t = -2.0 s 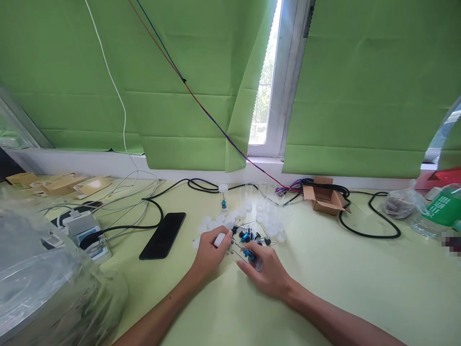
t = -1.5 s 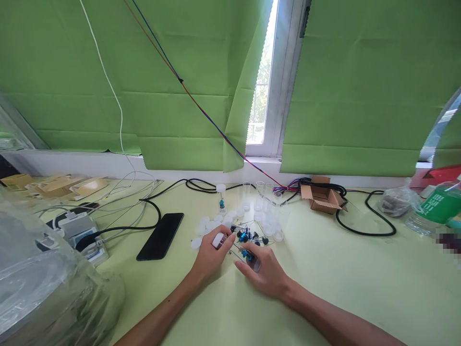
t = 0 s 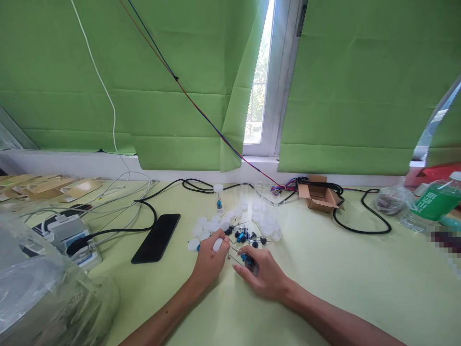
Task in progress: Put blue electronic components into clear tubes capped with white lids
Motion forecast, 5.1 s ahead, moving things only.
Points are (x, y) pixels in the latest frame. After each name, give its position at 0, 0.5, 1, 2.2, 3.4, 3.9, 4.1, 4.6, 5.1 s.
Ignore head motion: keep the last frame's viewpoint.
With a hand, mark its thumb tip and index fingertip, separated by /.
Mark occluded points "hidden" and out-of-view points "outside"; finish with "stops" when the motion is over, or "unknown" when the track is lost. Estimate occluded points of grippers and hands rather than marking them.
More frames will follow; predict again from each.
white lid: (218, 244) (218, 244) (219, 238) (227, 227) (204, 190) stops
clear tube: (245, 259) (245, 258) (244, 253) (240, 239) (208, 200) stops
blue electronic component: (246, 259) (246, 258) (247, 254) (248, 248) (210, 206) stops
left hand: (228, 237)/(225, 249) (228, 238)/(225, 249) (235, 237)/(232, 226) (236, 238)/(230, 218) (212, 197)/(203, 188) (207, 207)/(199, 201) (195, 232)/(191, 233) (187, 243)/(188, 246) (188, 241)/(190, 246)
right hand: (236, 267)/(237, 259) (237, 268)/(238, 260) (238, 261)/(239, 255) (240, 253)/(239, 251) (242, 249)/(244, 263) stops

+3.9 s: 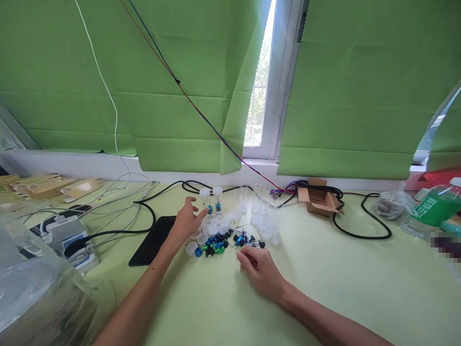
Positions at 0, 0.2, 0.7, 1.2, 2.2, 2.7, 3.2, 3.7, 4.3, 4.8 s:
left hand: (206, 209)/(199, 203) (193, 235)/(190, 236) (186, 245)/(187, 248) (186, 244)/(189, 248) (189, 240)/(188, 243) (204, 227)/(204, 234) (223, 234)/(223, 241) (226, 231)/(224, 242) (234, 216)/(236, 205) (239, 200)/(240, 200)

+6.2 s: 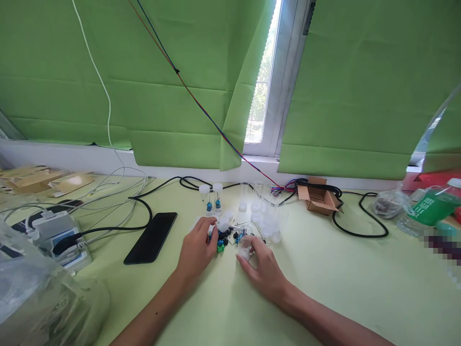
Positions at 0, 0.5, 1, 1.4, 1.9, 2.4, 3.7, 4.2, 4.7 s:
left hand: (216, 229)/(218, 225) (212, 229)/(215, 231) (216, 230)/(220, 232) (216, 229)/(222, 227) (216, 232)/(219, 235) (217, 234)/(220, 230) (219, 238)/(221, 237) (219, 239)/(224, 234) (216, 236)/(225, 235)
right hand: (242, 257)/(242, 247) (243, 256)/(242, 250) (243, 256)/(242, 249) (242, 256)/(242, 249) (243, 256)/(242, 250) (243, 255)/(241, 248) (246, 251)/(246, 235) stops

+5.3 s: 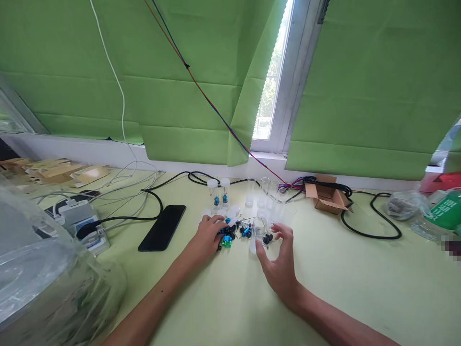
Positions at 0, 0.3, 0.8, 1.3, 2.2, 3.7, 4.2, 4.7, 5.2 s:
blue electronic component: (228, 221) (227, 220) (221, 218) (205, 208) (207, 212) (234, 223) stops
left hand: (220, 233)/(232, 228) (221, 232)/(232, 228) (219, 221)/(226, 217) (206, 213)/(208, 208) (209, 216)/(208, 212) (236, 229)/(237, 223) (231, 226)/(234, 220) (228, 224)/(233, 219) (228, 224)/(234, 220)
right hand: (262, 241)/(273, 227) (262, 247)/(266, 237) (251, 263)/(244, 264) (250, 262)/(241, 265) (247, 261)/(238, 267) (246, 260)/(234, 247) (244, 262)/(234, 247) (247, 261)/(239, 260) (245, 262)/(238, 262)

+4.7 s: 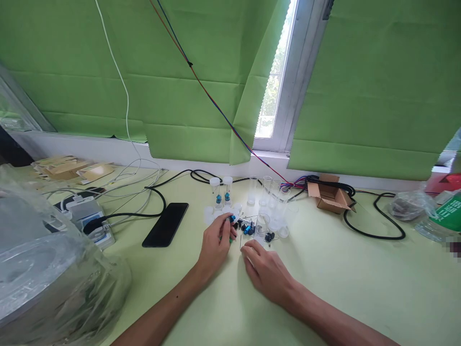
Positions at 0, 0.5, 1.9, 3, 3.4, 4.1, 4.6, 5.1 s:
clear tube: (259, 235) (259, 235) (259, 235) (259, 235) (259, 235) (260, 233) (251, 231) (246, 230)
blue electronic component: (232, 218) (233, 221) (236, 229) hidden hidden hidden hidden (239, 240)
left hand: (230, 222)/(236, 217) (230, 221)/(236, 218) (235, 224)/(240, 228) (242, 232)/(241, 243) (243, 236)/(242, 247) (246, 240)/(245, 253) (243, 234)/(242, 247) (240, 228)/(239, 242)
right hand: (249, 258)/(241, 257) (247, 259)/(240, 259) (252, 258)/(245, 260) (251, 256)/(247, 263) (252, 255)/(248, 261) (257, 242)/(263, 234) (254, 245)/(253, 235) (255, 248)/(252, 231)

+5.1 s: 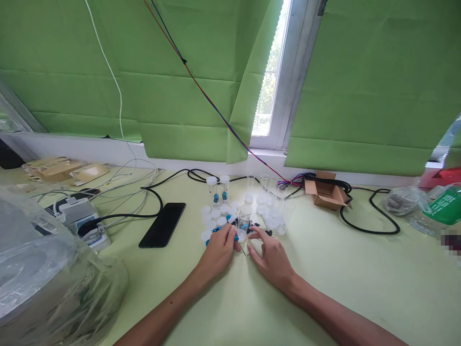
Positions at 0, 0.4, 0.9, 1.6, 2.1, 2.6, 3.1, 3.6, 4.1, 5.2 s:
blue electronic component: (236, 238) (235, 237) (236, 236) (236, 240) (237, 239) (240, 241) (241, 241) (247, 246) (249, 248) (246, 251)
left hand: (237, 226)/(236, 240) (236, 226)/(236, 240) (236, 225)/(236, 240) (234, 226)/(231, 245) (237, 228)/(237, 243) (241, 229)/(241, 242) (243, 230)/(244, 240) (249, 236)/(249, 243) (254, 239)/(255, 246) (249, 239)/(251, 249)
right hand: (252, 246)/(249, 230) (251, 247)/(247, 230) (246, 248)/(245, 225) (251, 253)/(252, 254) (246, 253)/(242, 254) (246, 254)/(245, 260) (253, 241)/(252, 247) (256, 238)/(254, 246) stops

